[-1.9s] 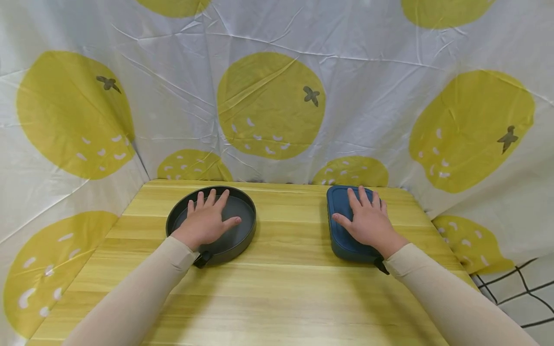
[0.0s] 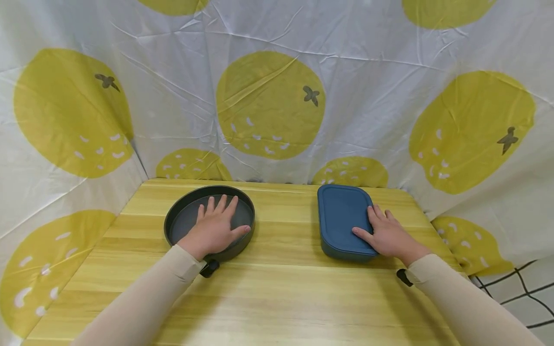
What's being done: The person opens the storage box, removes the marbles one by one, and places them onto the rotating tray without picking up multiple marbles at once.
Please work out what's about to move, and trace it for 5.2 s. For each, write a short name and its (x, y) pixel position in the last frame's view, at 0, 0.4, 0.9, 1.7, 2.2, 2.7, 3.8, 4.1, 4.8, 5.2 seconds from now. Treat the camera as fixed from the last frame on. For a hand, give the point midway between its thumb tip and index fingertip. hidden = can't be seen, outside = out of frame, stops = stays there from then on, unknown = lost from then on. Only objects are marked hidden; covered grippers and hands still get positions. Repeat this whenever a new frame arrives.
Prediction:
blue storage box: (349, 235) (335, 232) (319, 228) (301, 228) stops
blue box lid: (347, 218) (335, 216) (322, 212) (310, 210) (309, 210) (309, 210) (310, 210) (310, 209) (311, 208) (312, 205)
right hand: (368, 219) (356, 216) (342, 212) (330, 209) (322, 210) (294, 234) (295, 237) (295, 236) (298, 231) (303, 225)

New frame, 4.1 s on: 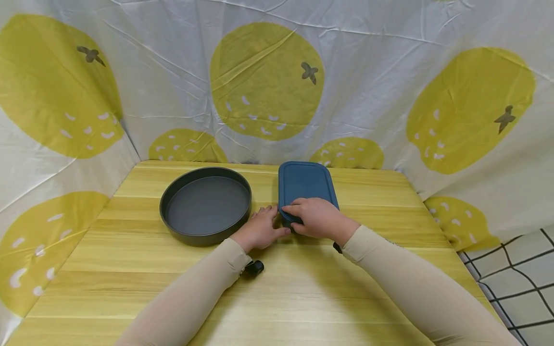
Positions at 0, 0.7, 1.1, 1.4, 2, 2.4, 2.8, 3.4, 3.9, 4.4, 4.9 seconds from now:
blue box lid: (307, 192) (309, 191) (310, 188) (312, 183) (320, 177) (331, 181) (336, 182) (346, 185) (351, 186) (357, 187) (363, 188)
right hand: (293, 219) (296, 213) (300, 208) (307, 203) (325, 193) (338, 193) (348, 194) (359, 195) (366, 193) (378, 192) (389, 194)

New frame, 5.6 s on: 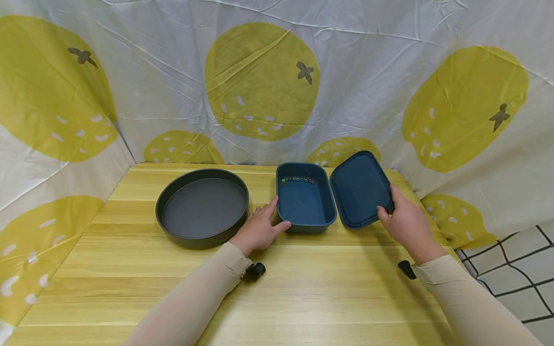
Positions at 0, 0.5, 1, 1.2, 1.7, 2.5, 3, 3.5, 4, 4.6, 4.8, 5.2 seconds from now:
blue box lid: (362, 189) (362, 191) (362, 193) (362, 194) (362, 197) (362, 199) (356, 204) stops
right hand: (392, 197) (393, 201) (395, 205) (395, 207) (394, 210) (395, 214) (396, 217) (387, 206) (363, 188) (313, 173) (305, 173) (294, 173)

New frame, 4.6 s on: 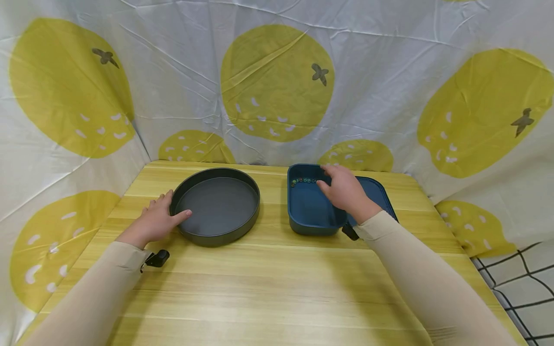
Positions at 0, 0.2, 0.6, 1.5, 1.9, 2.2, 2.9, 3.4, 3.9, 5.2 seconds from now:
dark glass marble: hidden hidden hidden hidden hidden (294, 191) (296, 184) (282, 175) (248, 179) (204, 185)
right hand: (326, 175) (317, 175) (305, 175) (300, 186) (297, 191) (297, 191) (300, 183) (285, 176) (252, 181) (290, 167)

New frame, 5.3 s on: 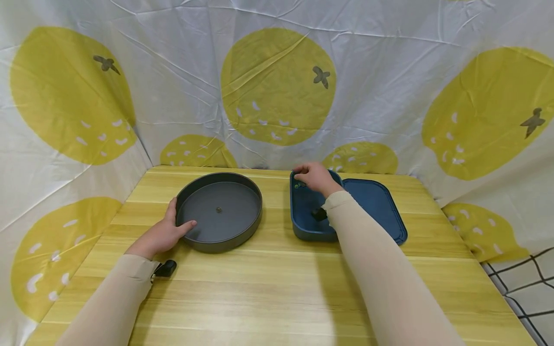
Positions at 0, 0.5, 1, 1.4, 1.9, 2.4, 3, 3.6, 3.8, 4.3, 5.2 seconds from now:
yellow-green glass marble: hidden hidden hidden (297, 194) (296, 185) (281, 178) (258, 179) (236, 186) (211, 190) stops
right hand: (299, 174) (304, 188) (300, 194) (299, 194) (300, 183) (284, 176) (261, 178) (238, 186) (243, 181) (297, 174) (302, 192)

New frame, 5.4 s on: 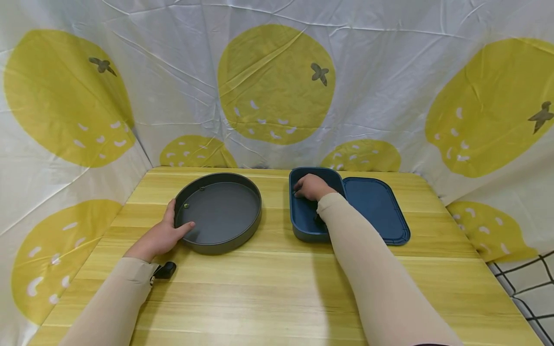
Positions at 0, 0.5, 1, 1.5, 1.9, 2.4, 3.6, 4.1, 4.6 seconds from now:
teal glass marble: hidden (295, 190) (289, 174) (257, 179) (238, 182) (224, 189) (203, 203) stops
right hand: (300, 194) (299, 191) (294, 174) (262, 177) (244, 183) (230, 188) (294, 172) (304, 186) (301, 193)

